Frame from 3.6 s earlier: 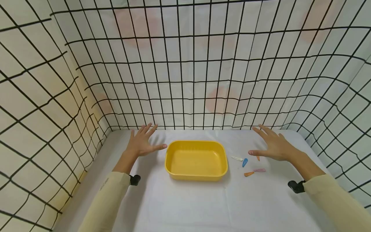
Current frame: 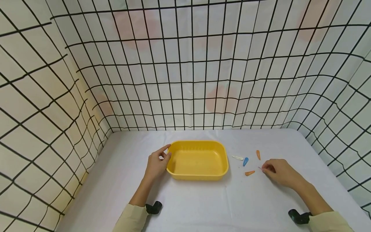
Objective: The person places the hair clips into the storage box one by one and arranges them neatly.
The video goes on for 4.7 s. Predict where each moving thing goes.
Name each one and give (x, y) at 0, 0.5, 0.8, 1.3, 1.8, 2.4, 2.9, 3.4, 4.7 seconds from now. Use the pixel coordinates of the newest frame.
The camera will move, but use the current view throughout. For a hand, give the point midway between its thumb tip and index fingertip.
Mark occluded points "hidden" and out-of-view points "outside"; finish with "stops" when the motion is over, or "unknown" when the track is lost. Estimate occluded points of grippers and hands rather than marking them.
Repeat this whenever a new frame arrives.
pink hair clip: (261, 168) (260, 165) (257, 162) (245, 156) (234, 153) (218, 151) (206, 150) (196, 152) (179, 162)
right hand: (264, 171) (262, 165) (259, 163) (246, 156) (236, 152) (220, 150) (209, 150) (199, 151) (182, 160)

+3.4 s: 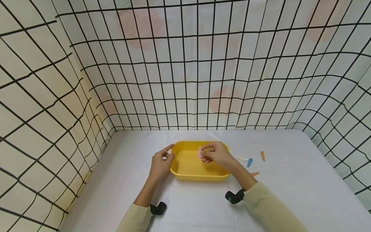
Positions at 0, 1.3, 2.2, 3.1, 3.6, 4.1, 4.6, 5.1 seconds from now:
pink hair clip: (200, 153) (182, 162) stops
right hand: (203, 151) (186, 160) (184, 161) (199, 154) (213, 149) (236, 148) (250, 157) (259, 170)

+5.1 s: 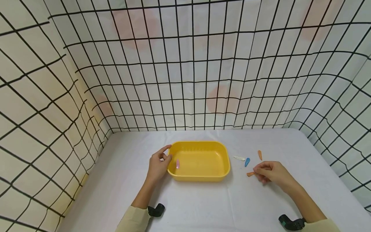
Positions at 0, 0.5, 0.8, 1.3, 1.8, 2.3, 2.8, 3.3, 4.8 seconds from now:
orange hair clip: (251, 174) (252, 174) (252, 175) (252, 174) (253, 173) (253, 171) (249, 163) (239, 158) (201, 154)
right hand: (256, 169) (255, 169) (253, 171) (251, 174) (255, 173) (255, 171) (250, 162) (241, 157) (202, 152)

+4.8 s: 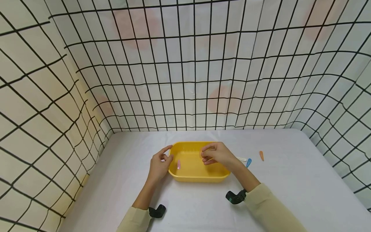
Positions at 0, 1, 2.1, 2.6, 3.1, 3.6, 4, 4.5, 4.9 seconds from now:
orange hair clip: (202, 155) (188, 158) (185, 163) stops
right hand: (204, 153) (191, 158) (188, 164) (188, 164) (196, 159) (208, 154) (227, 149) (244, 152) (257, 156)

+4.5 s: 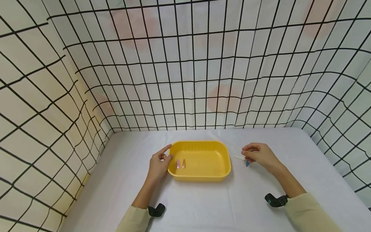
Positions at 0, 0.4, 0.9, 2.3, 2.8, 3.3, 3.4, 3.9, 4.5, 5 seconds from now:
orange hair clip: (261, 154) (261, 154) (261, 154) (259, 154) (261, 153) (262, 154) (262, 154) (252, 153) (231, 149) (215, 150)
right hand: (244, 151) (257, 155) (265, 154) (263, 157) (264, 156) (265, 154) (265, 154) (255, 151) (234, 148) (217, 149)

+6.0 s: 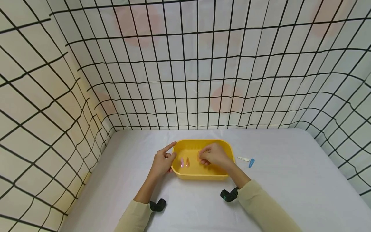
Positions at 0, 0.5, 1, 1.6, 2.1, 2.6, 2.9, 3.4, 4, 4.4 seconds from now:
orange hair clip: (199, 157) (195, 160) stops
right hand: (201, 156) (198, 160) (196, 161) (197, 161) (202, 158) (211, 153) (225, 149) (241, 151) (250, 156) (252, 160)

